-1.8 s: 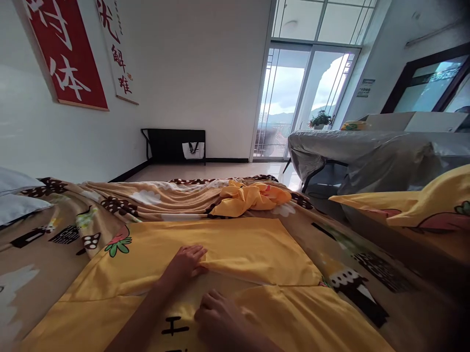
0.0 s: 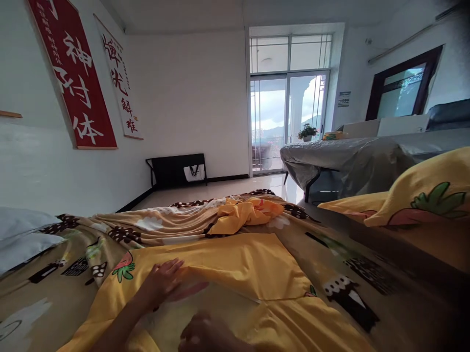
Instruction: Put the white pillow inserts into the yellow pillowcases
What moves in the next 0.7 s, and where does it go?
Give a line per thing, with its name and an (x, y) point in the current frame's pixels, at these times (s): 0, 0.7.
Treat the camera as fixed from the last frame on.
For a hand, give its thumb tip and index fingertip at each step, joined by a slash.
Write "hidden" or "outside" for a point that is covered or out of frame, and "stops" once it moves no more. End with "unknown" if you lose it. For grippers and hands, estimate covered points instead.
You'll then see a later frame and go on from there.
yellow pillowcase with carrot print: (213, 298) (204, 304)
left hand: (178, 280)/(183, 263) (95, 314)/(104, 298)
right hand: outside/(180, 344) (205, 312)/(194, 312)

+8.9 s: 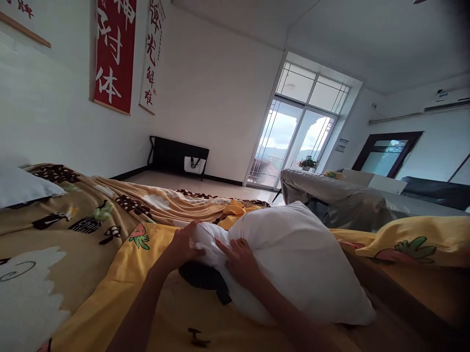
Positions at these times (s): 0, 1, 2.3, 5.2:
yellow pillowcase with carrot print: (187, 308) (194, 306) (190, 293) (152, 307)
white pillow insert: (290, 262) (289, 262) (285, 264) (272, 247)
left hand: (203, 248)/(203, 222) (196, 233)/(198, 234) (188, 279)/(190, 274) (204, 328)/(213, 322)
right hand: (232, 259)/(215, 239) (225, 282)/(221, 242) (262, 240)/(255, 235) (202, 247)/(200, 246)

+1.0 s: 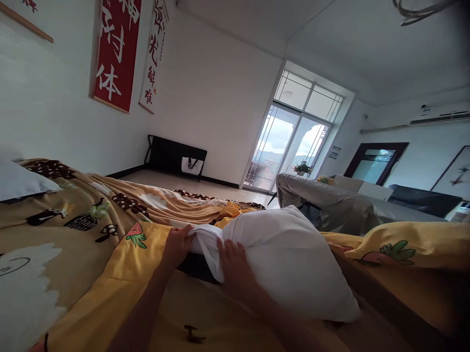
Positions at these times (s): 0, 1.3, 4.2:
yellow pillowcase with carrot print: (191, 303) (187, 292) (151, 303)
white pillow insert: (283, 262) (279, 264) (267, 247)
left hand: (195, 233)/(197, 234) (185, 278)/(187, 273) (200, 324)/(210, 319)
right hand: (221, 281)/(219, 242) (259, 240)/(252, 236) (200, 246)/(197, 245)

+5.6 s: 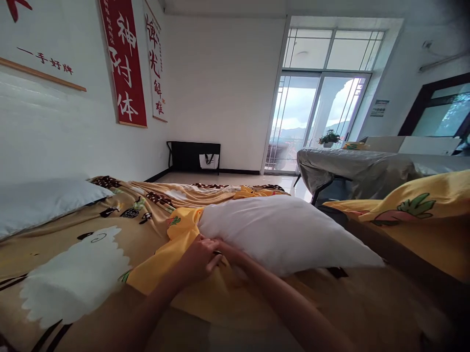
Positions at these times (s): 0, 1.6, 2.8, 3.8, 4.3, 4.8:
yellow pillowcase with carrot print: (176, 254) (179, 260) (181, 262) (188, 261) (193, 261) (173, 269)
white pillow insert: (279, 233) (274, 247) stops
left hand: (221, 258)/(221, 259) (222, 269)/(223, 265) (198, 290)/(189, 311) unknown
right hand: (205, 262)/(201, 255) (204, 261)/(213, 256) (209, 259)/(206, 256) unknown

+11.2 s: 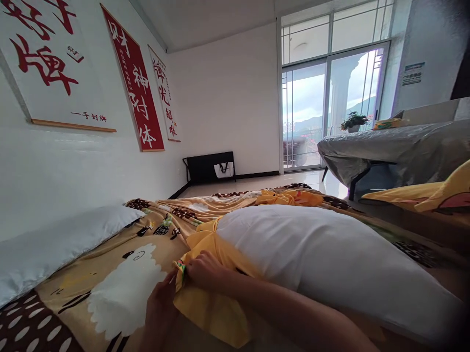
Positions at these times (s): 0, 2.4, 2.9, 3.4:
yellow pillowcase with carrot print: (214, 279) (221, 265) (222, 278) (221, 266)
left hand: (178, 275)/(181, 268) (172, 252)/(177, 240) (182, 297)/(177, 294) (162, 273)/(163, 266)
right hand: (187, 276)/(192, 274) (269, 270)/(272, 274) (219, 242)/(225, 243) unknown

